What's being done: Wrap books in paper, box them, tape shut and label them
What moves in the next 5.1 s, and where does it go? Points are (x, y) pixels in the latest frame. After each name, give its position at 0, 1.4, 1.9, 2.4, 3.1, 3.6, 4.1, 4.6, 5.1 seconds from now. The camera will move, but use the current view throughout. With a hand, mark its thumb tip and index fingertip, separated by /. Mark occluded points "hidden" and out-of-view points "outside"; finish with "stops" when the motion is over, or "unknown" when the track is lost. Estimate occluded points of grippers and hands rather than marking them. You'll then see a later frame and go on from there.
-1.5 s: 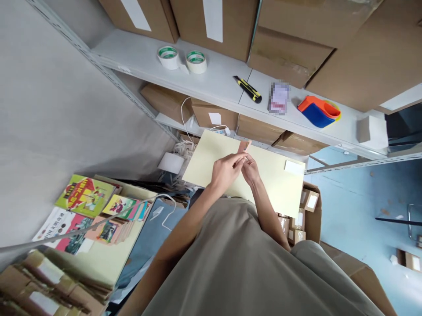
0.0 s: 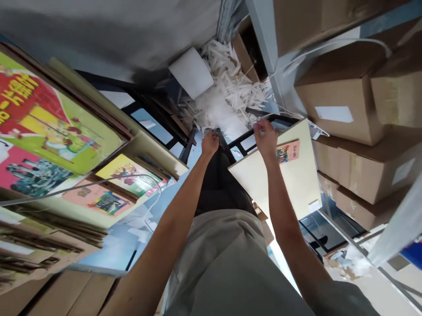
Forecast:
white foam wrapping sheet: (221, 114) (221, 114) (217, 107) (216, 107) (222, 107) (266, 144) (283, 191) (290, 204) (274, 186)
right hand: (254, 124)/(253, 122) (230, 118)/(232, 114) (222, 111)/(226, 111) (222, 98)/(226, 89) (247, 83)/(250, 74) (329, 149)/(326, 114) (312, 215)/(310, 193) (325, 233)/(319, 229) (299, 200)/(297, 198)

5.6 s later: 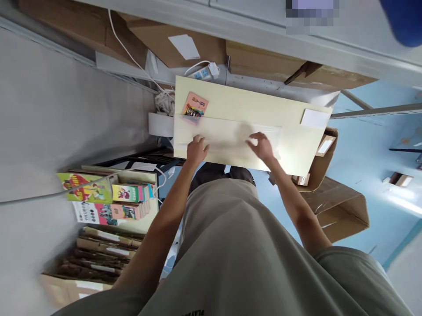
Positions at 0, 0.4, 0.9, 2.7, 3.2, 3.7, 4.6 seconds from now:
small pink book: (194, 107) (194, 107) (194, 107) (260, 138) stops
white foam wrapping sheet: (228, 140) (226, 142) (216, 138) (230, 138) stops
left hand: (208, 145)/(206, 139) (188, 154)/(192, 150) (171, 154)/(170, 157) (260, 136)/(252, 137) (256, 138)/(249, 137) (253, 138)/(249, 136) (253, 149)/(253, 142)
right hand: (248, 141)/(247, 138) (225, 150)/(222, 152) (223, 155)/(219, 157) unknown

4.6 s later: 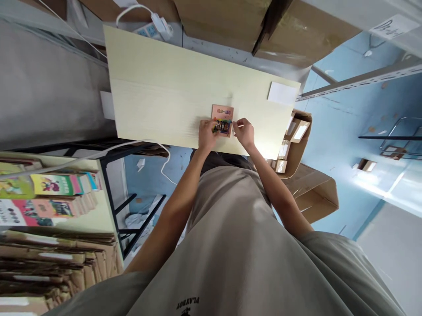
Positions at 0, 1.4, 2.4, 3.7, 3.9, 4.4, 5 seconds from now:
small pink book: (222, 120) (218, 117) (201, 116) (196, 119) stops
white foam wrapping sheet: (185, 112) (190, 111) (194, 113) (196, 115) stops
left hand: (218, 131)/(217, 123) (226, 131)/(226, 129) (196, 129)/(202, 135) (190, 122)/(192, 114) (163, 52)/(173, 49) unknown
right hand: (232, 119)/(234, 125) (232, 123)/(218, 112) unknown

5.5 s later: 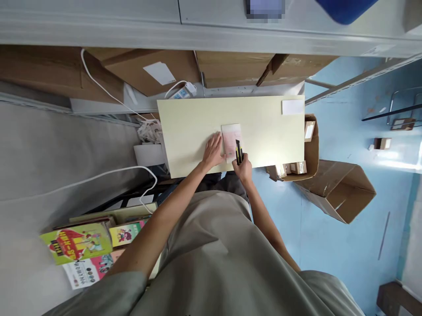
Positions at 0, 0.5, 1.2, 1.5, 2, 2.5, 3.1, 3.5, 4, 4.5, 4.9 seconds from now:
yellow and black utility knife: (239, 154) (223, 136) (223, 136) (222, 138) (223, 142) (223, 146) (224, 151) (225, 156) (226, 161) (227, 165) (228, 169)
left hand: (224, 153)/(222, 135) (219, 147)/(217, 129) (216, 144)/(218, 128) (217, 144)/(219, 128) (218, 144)/(219, 129) (217, 145)/(218, 129) (218, 145)/(218, 128) (220, 147)/(218, 128) (224, 150)/(219, 128) (226, 157)/(219, 128) (226, 161)/(219, 128)
right hand: (235, 160)/(238, 154) (222, 139)/(225, 128) (221, 141)/(224, 129) (221, 142)/(223, 131) (222, 145)/(225, 134) (222, 150)/(225, 138) (224, 156)/(226, 144) (225, 161)/(227, 148) (226, 166)/(228, 153) (228, 169)/(229, 156) (228, 173)/(230, 160)

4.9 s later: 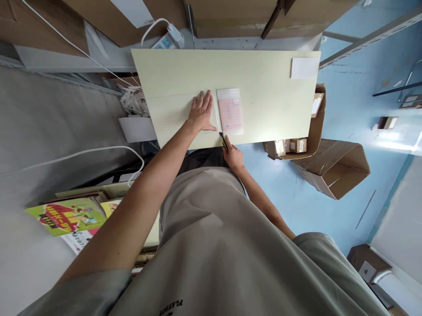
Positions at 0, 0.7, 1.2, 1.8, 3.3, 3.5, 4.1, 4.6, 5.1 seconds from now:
small pink book: (230, 113) (230, 113) (230, 113) (230, 113) (238, 119) (248, 110) (274, 95) (292, 64) (294, 85)
white foam wrapping sheet: (230, 111) (230, 111) (230, 111) (230, 111) (237, 117) (246, 107) (268, 92) (287, 51) (288, 84)
yellow and black utility knife: (225, 144) (225, 145) (227, 81) outside outside stops
left hand: (222, 134)/(214, 95) (225, 134)/(215, 95) (214, 122)/(211, 86) outside (239, 121)/(235, 116) (243, 104)/(234, 106) (267, 95)/(249, 101) (293, 92)/(289, 91) (295, 75)/(264, 58)
right hand: (225, 149)/(227, 134) (228, 152)/(225, 136) (223, 93)/(237, 58) outside unknown

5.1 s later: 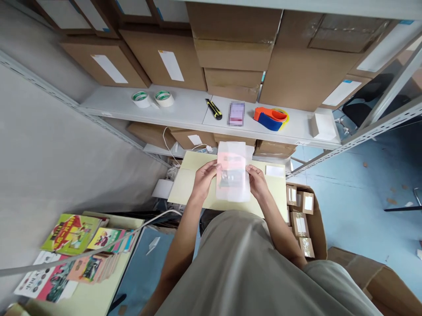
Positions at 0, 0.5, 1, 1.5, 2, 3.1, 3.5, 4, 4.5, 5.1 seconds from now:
small pink book: (231, 171) (230, 168) (229, 167) (223, 171) (202, 178) (190, 166) (192, 169) stops
white foam wrapping sheet: (233, 171) (230, 167) (229, 167) (222, 172) (201, 178) (190, 164) (192, 169) stops
left hand: (222, 166)/(219, 161) (223, 168)/(217, 163) (223, 172)/(221, 171) (215, 173)/(215, 161) (194, 177)/(196, 177) (182, 174)/(184, 170) (152, 197)/(153, 192) (76, 299)/(84, 294) outside outside
right hand: (245, 167)/(244, 171) (241, 165)/(240, 169) (239, 168)/(239, 165) (234, 172)/(236, 175) (209, 178)/(214, 181) (195, 174)/(196, 174) (171, 190)/(175, 190) (110, 255)/(124, 247) outside outside

